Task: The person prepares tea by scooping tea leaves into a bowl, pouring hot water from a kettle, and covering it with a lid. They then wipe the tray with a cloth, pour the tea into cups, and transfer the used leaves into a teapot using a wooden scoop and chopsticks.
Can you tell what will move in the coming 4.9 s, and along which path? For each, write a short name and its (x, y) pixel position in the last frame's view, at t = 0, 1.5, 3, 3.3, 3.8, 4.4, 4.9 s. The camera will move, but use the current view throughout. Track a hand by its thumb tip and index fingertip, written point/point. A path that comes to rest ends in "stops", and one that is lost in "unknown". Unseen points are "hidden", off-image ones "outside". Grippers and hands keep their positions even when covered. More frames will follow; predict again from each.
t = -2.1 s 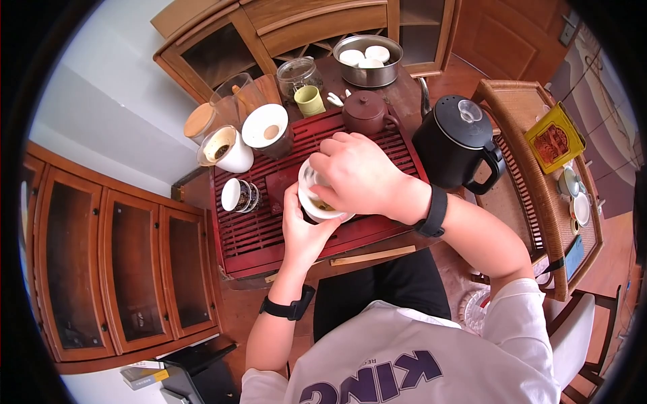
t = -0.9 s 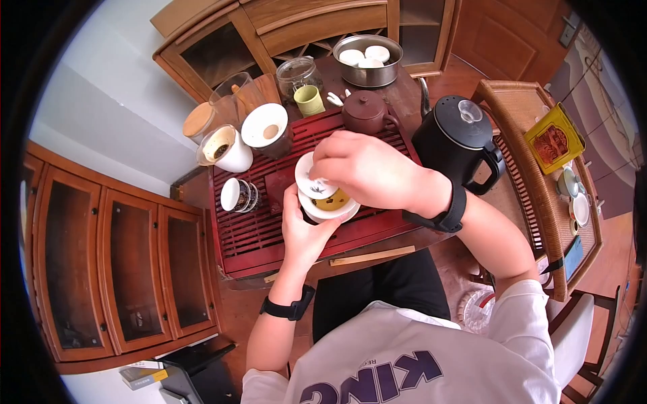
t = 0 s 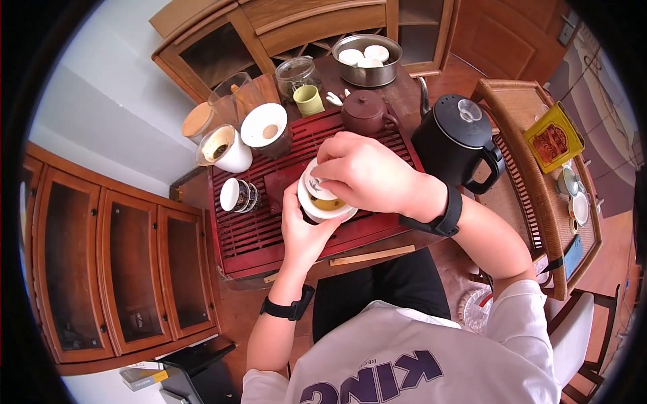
white gaiwan lid: (322, 181) (327, 187) (318, 192) (314, 190) (313, 196) (303, 164) (273, 45)
white gaiwan bowl with saucer: (328, 201) (329, 197) (320, 204) (316, 202) (315, 207) (302, 177) (275, 59)
left hand: (345, 212)/(310, 179) (336, 220)/(283, 171) (317, 240)/(274, 179) (299, 224)/(291, 180) (298, 229)/(285, 187) (283, 204)/(269, 166) (297, 234)/(298, 206)
right hand: (330, 186)/(319, 176) (354, 222)/(359, 161) (331, 241)/(327, 174) (330, 239)/(324, 172) (350, 210)/(327, 170) (331, 166)/(326, 168) (295, 54)/(291, 60)

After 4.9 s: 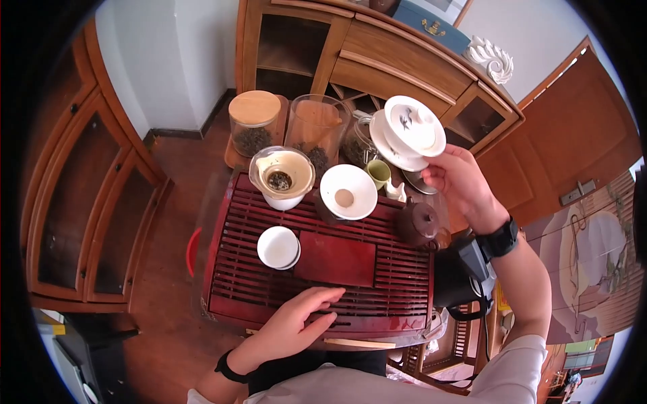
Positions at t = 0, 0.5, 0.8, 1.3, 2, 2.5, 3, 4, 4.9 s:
white gaiwan lid: (414, 123) (360, 79) (346, 79) (320, 89) (316, 109) (320, 116) (314, 115) stops
white gaiwan bowl with saucer: (405, 138) (355, 90) (343, 89) (317, 97) (310, 115) (314, 122) stops
left hand: (332, 318)/(343, 291) (327, 318)/(342, 299) (326, 319)/(341, 300) (325, 314)/(338, 298) (323, 312)/(336, 296) (323, 312)/(337, 296) (324, 314)/(338, 298) (312, 296)/(324, 281) (288, 281)/(302, 277)
right hand: (425, 152)/(415, 150) (368, 102)/(364, 102) (355, 99)/(352, 100) (328, 107)/(324, 107) (315, 125)/(310, 121) (322, 134)/(316, 132) (328, 126)/(322, 130) (424, 304)/(434, 289) (396, 308)/(409, 288)

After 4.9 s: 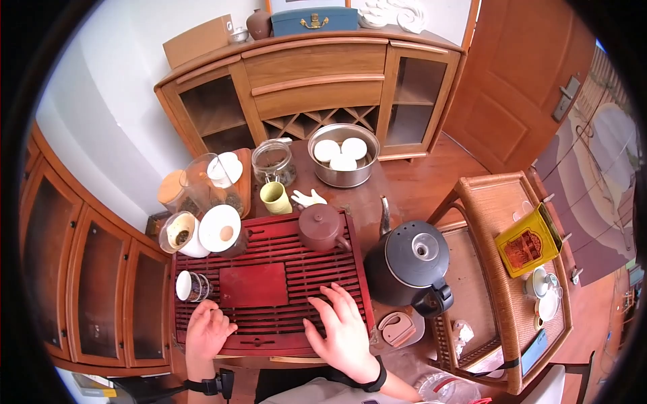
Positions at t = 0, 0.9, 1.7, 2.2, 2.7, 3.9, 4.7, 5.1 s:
brown clay teapot lid: (318, 220) (318, 220) (318, 220) (318, 220) (320, 220) (328, 202) (316, 217) (316, 219)
right hand: (310, 321)/(314, 299) (308, 320)/(309, 300) (307, 320)/(308, 302) (308, 320)/(307, 303) (316, 224)/(325, 200) (335, 199)/(338, 196) (317, 212)/(325, 210) (317, 216)/(325, 210)

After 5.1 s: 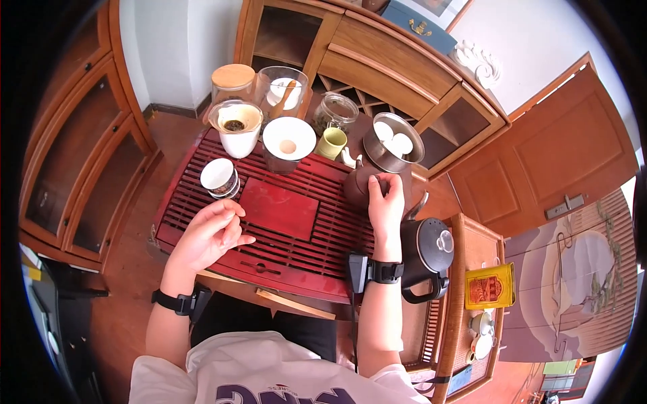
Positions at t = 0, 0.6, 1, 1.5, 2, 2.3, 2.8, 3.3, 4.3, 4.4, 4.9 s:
stack of patterned teacups: (220, 179) (220, 179) (220, 179) (261, 186) (349, 166) (340, 169) (334, 166) stops
folded brown tea cloth: (381, 303) (381, 303) (381, 303) (381, 303) (381, 303) (381, 303) (381, 303) (385, 306) (395, 312) (398, 303) (268, 221)
left hand: (230, 210)/(241, 213) (202, 214)/(196, 204) (236, 200)/(221, 144) (270, 209)/(274, 167) (347, 185)/(354, 157) (338, 188)/(346, 156) (346, 213)/(364, 163) (221, 218)/(227, 204) (246, 235)/(244, 201) (246, 235)/(245, 201) (246, 234)/(239, 201)
right hand: (371, 178)/(378, 177) (315, 253)/(338, 226) (310, 259)/(325, 239) (307, 262)/(319, 243) (309, 261)/(320, 245) (309, 261)/(318, 247) (307, 262)/(317, 247) (373, 301)/(379, 299) (396, 307)/(401, 312) (392, 299)/(399, 302) (277, 232)/(286, 224)

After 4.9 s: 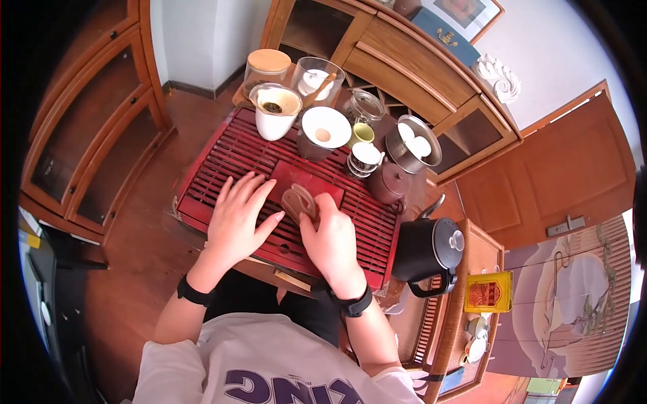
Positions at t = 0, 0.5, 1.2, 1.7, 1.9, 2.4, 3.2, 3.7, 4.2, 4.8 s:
folded brown tea cloth: (298, 203) (279, 225) (316, 202) (306, 210) hidden hidden hidden hidden (330, 227) (245, 161)
left hand: (274, 214)/(271, 181) (265, 227)/(275, 216) (300, 224)/(309, 206) (290, 233)/(302, 215) (290, 220)/(302, 201) (277, 245)/(294, 227) (295, 233)/(312, 219) (310, 223)/(331, 209) (324, 226)/(316, 222) (251, 153)/(234, 164)
right hand: (306, 215)/(315, 208) (288, 232)/(286, 213) (315, 226)/(321, 205) (300, 239)/(312, 213) (301, 224)/(310, 199) (297, 249)/(304, 228) (312, 239)/(322, 219) (330, 239)/(346, 217) (328, 243)/(343, 220) (331, 242)/(337, 229)

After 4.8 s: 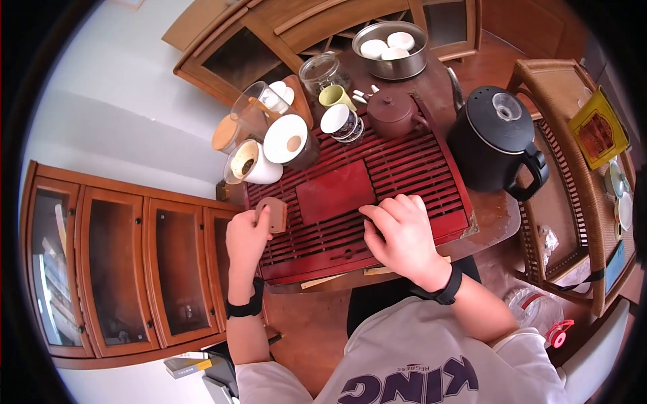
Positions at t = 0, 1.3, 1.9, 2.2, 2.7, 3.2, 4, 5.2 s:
folded brown tea cloth: (271, 214) (284, 246) (277, 246) (330, 211) (365, 192) (285, 237) (368, 217) (421, 201)
left hand: (267, 207)/(268, 222) (284, 249)/(282, 228) (274, 244)/(271, 230) (328, 212)/(325, 193) (359, 193)/(360, 173) (281, 234)/(276, 221) (338, 243)/(329, 219) unknown
right hand: (372, 224)/(365, 211) (371, 228)/(367, 221) (370, 231)/(366, 225) (371, 235)/(366, 226) (375, 236)/(370, 231) (368, 237)/(364, 227) (375, 224)/(362, 195) (425, 202)/(422, 174)

